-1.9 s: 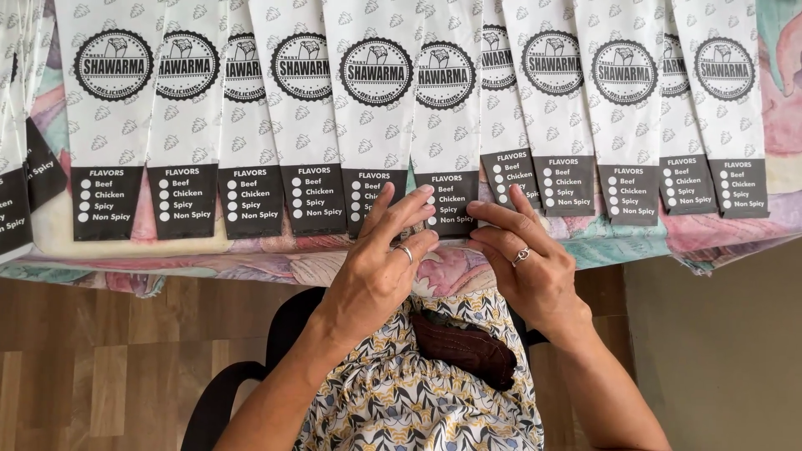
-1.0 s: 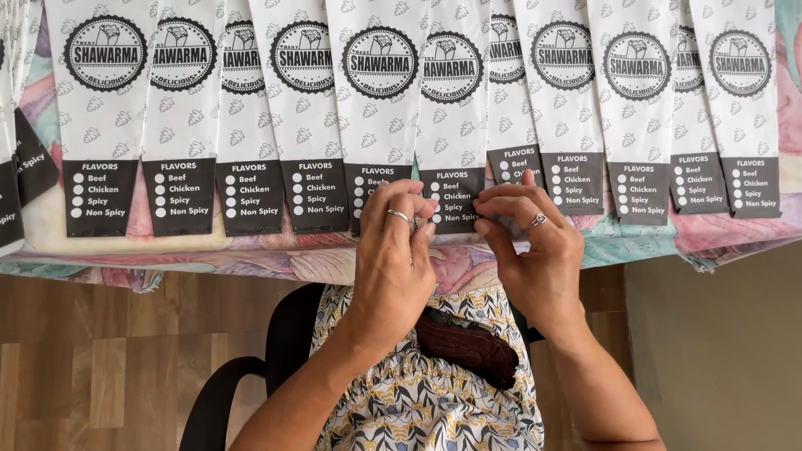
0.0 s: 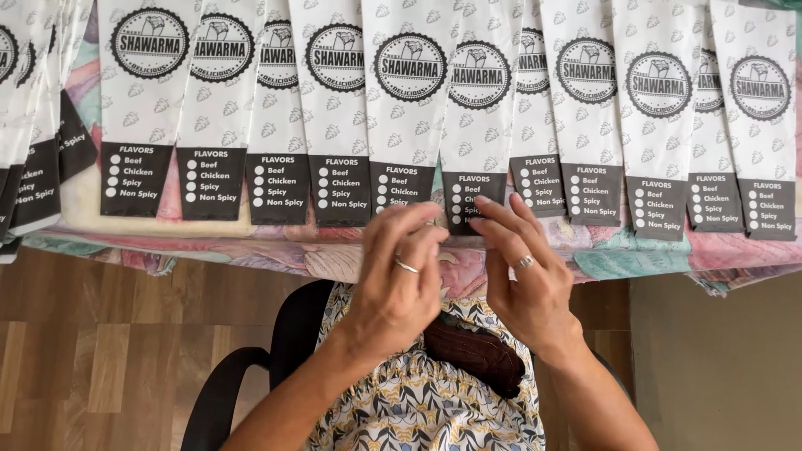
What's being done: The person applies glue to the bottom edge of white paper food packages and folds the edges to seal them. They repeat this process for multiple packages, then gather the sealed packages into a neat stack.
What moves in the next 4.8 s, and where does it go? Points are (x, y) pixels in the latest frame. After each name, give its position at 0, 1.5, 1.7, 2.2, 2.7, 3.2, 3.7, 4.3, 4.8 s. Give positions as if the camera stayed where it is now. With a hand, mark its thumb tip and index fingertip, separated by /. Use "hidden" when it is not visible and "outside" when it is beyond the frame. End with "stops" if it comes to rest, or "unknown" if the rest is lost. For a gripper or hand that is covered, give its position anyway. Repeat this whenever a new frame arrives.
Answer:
white shawarma paper package: (407, 103) (421, 107) (421, 108) (421, 111) (420, 111) (446, 107) (450, 101) (459, 100) (459, 100)
white shawarma paper package: (336, 98) (336, 98) (336, 98) (336, 98) (336, 98) (342, 108) (356, 106) stops
left hand: (426, 244)/(445, 239) (410, 224)/(403, 231) (401, 223)/(397, 211) (414, 222)/(410, 211) (396, 232)/(415, 217) (340, 243)/(333, 223) (351, 246)/(348, 228) (347, 242)/(351, 232) (344, 232)/(350, 230)
right hand: (495, 231)/(472, 223) (438, 220)/(446, 228) (429, 218)/(440, 204) (442, 225)/(443, 218) (441, 224)/(437, 216) (442, 224)/(417, 219) (397, 238)/(400, 216) (372, 238)/(376, 239) (376, 228)/(379, 231)

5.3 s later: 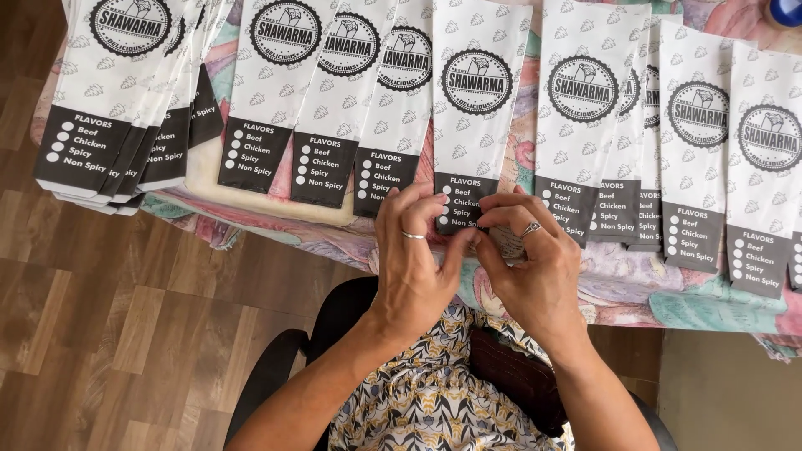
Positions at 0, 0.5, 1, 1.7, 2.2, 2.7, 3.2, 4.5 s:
white shawarma paper package: (475, 115) (480, 116) (479, 116) (520, 118) stops
white shawarma paper package: (400, 98) (400, 98) (400, 98) (451, 113) stops
left hand: (452, 224)/(442, 214) (441, 221)/(440, 212) (444, 222)/(446, 207) (467, 242)/(453, 198) (418, 239)/(419, 235) (419, 221)/(410, 229) (404, 206)/(393, 197) (372, 191)/(360, 165)
right hand: (476, 230)/(476, 224) (477, 230)/(475, 216) (480, 235)/(481, 224) (518, 234)/(507, 218) (445, 240)/(450, 237) (448, 225)/(454, 236) (450, 229)/(453, 229) (455, 234)/(446, 221)

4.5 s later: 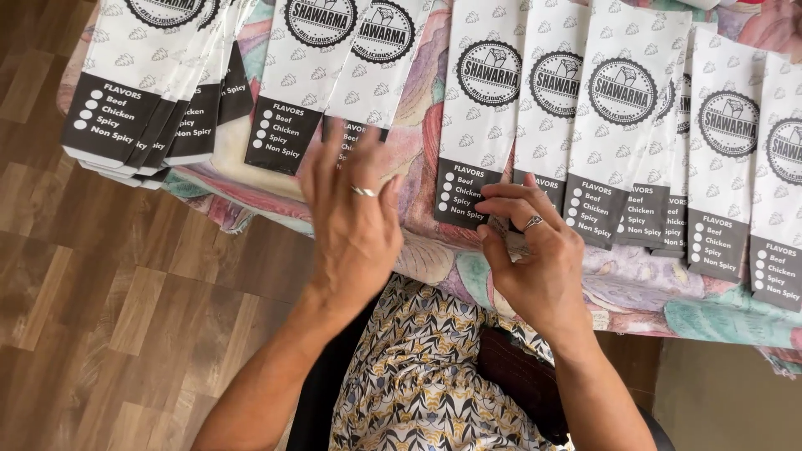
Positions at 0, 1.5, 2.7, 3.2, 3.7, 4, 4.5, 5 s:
white shawarma paper package: (373, 75) (430, 98) (432, 98) (434, 99) (436, 98) stops
white shawarma paper package: (306, 60) (306, 60) (306, 60) (306, 60) (302, 67) (371, 78) (375, 79) (373, 87)
left hand: (401, 177)/(392, 149) (385, 199)/(383, 200) (381, 184)/(361, 152) (402, 191)/(369, 154) (320, 141)/(295, 100) (402, 171)/(371, 124) (322, 190)/(330, 167) (326, 191)/(320, 188)
right hand: (481, 226)/(474, 211) (424, 210)/(423, 213) (421, 203)/(419, 192) (424, 202)/(421, 193) (425, 205)/(416, 191) (434, 206)/(423, 188) (352, 205)/(354, 186) (363, 201)/(362, 196)

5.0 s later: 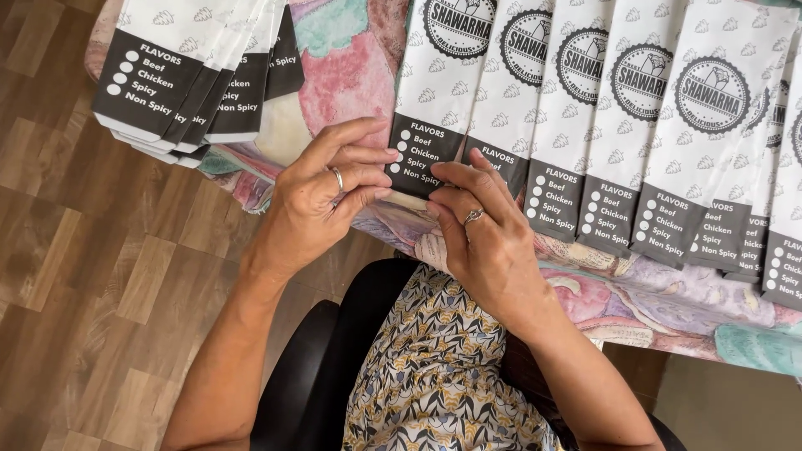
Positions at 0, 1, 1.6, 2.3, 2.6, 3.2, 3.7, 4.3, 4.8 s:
white shawarma paper package: (444, 73) (444, 74) (451, 61) (452, 52) (448, 56) (445, 62) stops
dark brown round cloth: (526, 382) (526, 382) (526, 382) (526, 382) (526, 382) (574, 377) (606, 341) (580, 325) (581, 324)
left hand: (391, 187)/(385, 184) (416, 176)/(386, 135) (381, 164)/(368, 140) (432, 162)/(375, 122) (394, 152)/(376, 131) (546, 371)/(580, 336) (587, 375)/(593, 339) (571, 323)/(559, 325) (558, 335)/(592, 304)
right hand: (434, 202)/(432, 197) (441, 190)/(434, 173) (443, 192)/(444, 180) (430, 188)/(441, 172) (451, 187)/(452, 169) (580, 392)/(604, 359) (654, 361)/(658, 357) (615, 347)/(610, 364) (586, 349)/(609, 324)

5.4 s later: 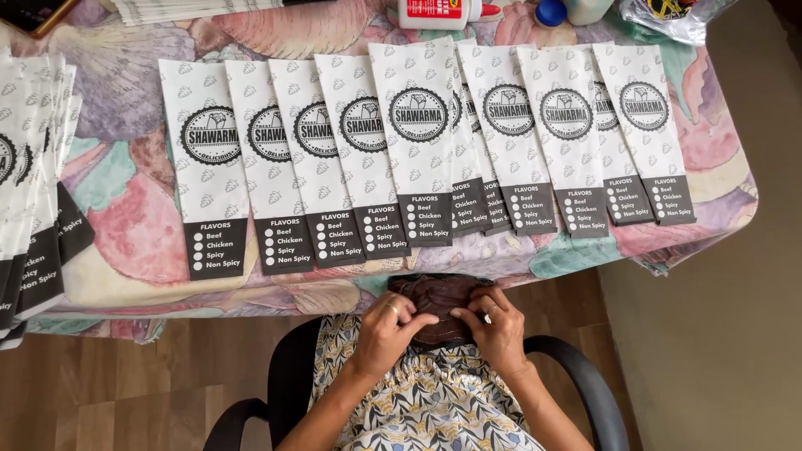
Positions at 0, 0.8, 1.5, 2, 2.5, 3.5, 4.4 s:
white shawarma paper package: (209, 167) (229, 165) hidden hidden hidden hidden hidden
stack of white shawarma packages: hidden hidden (432, 150) (424, 157) (398, 154) (427, 148) (393, 159)
left hand: (433, 322)/(410, 315) (303, 155)/(224, 132) (380, 148)/(300, 112) (369, 163)/(334, 120) (357, 150)/(338, 126) (408, 149)/(369, 137) (352, 170)/(319, 144)
right hand: (454, 313)/(472, 311) (558, 152)/(595, 130) (492, 162)/(559, 100) (523, 142)/(540, 121) (534, 72)/(535, 34) (440, 125)/(482, 84) (411, 157)/(448, 127)

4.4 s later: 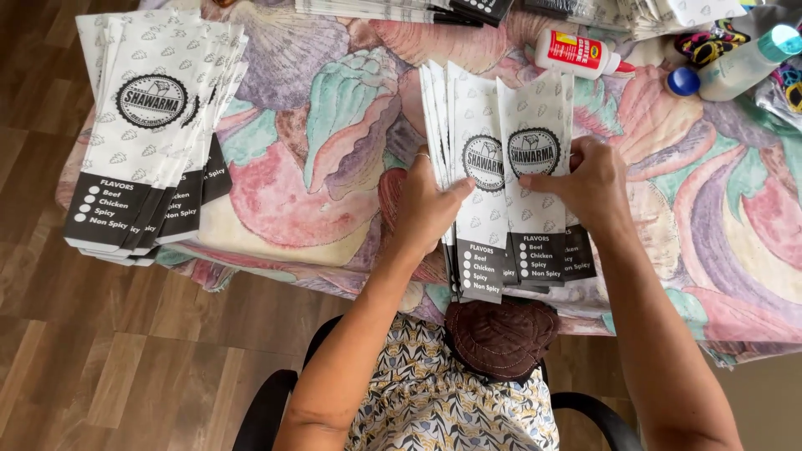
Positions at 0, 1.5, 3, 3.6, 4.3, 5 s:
stack of white shawarma packages: (504, 183) (489, 164) (502, 168) (502, 176) (504, 180) (500, 185)
left hand: (468, 184)/(439, 153) (427, 166)/(403, 172) (451, 189)/(422, 131) (456, 193)/(429, 125) (453, 192)/(433, 129) (454, 193)/(433, 138)
right hand: (519, 185)/(561, 166) (552, 185)/(553, 155) (634, 200)/(648, 196) (592, 226)/(641, 197) (604, 235)/(629, 202) (631, 206)/(637, 195)

